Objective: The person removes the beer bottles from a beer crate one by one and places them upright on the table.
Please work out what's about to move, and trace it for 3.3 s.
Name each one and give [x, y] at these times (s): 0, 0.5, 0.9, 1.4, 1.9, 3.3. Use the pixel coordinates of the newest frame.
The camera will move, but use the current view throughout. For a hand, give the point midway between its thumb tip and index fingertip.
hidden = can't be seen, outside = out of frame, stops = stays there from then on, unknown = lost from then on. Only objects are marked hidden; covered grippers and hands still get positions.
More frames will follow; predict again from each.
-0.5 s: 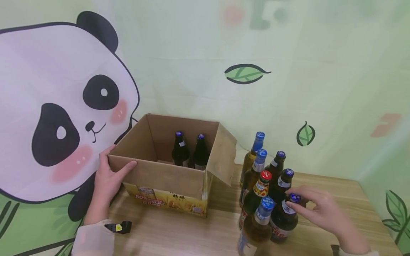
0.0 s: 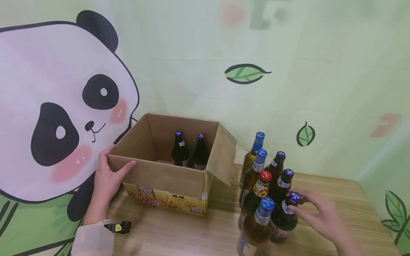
dark beer bottle with blue cap: [201, 154] [201, 154] [201, 154] [201, 154] [200, 157] [199, 142]
right hand: [281, 194] [285, 195] [290, 185] [257, 179] [195, 147] [200, 125]

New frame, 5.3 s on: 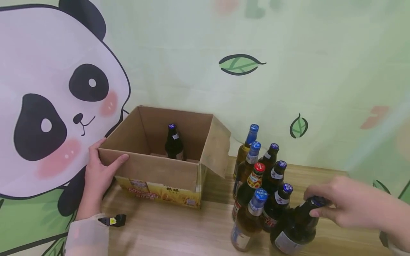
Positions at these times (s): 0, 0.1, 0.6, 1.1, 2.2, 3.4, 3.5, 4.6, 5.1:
dark beer bottle with blue cap: [297, 227] [294, 228] [284, 232] [280, 233] [275, 232] [275, 233] [275, 233] [277, 226] [277, 226]
right hand: [296, 203] [294, 206] [281, 210] [277, 212] [270, 209] [272, 211] [272, 210] [225, 142] [180, 129]

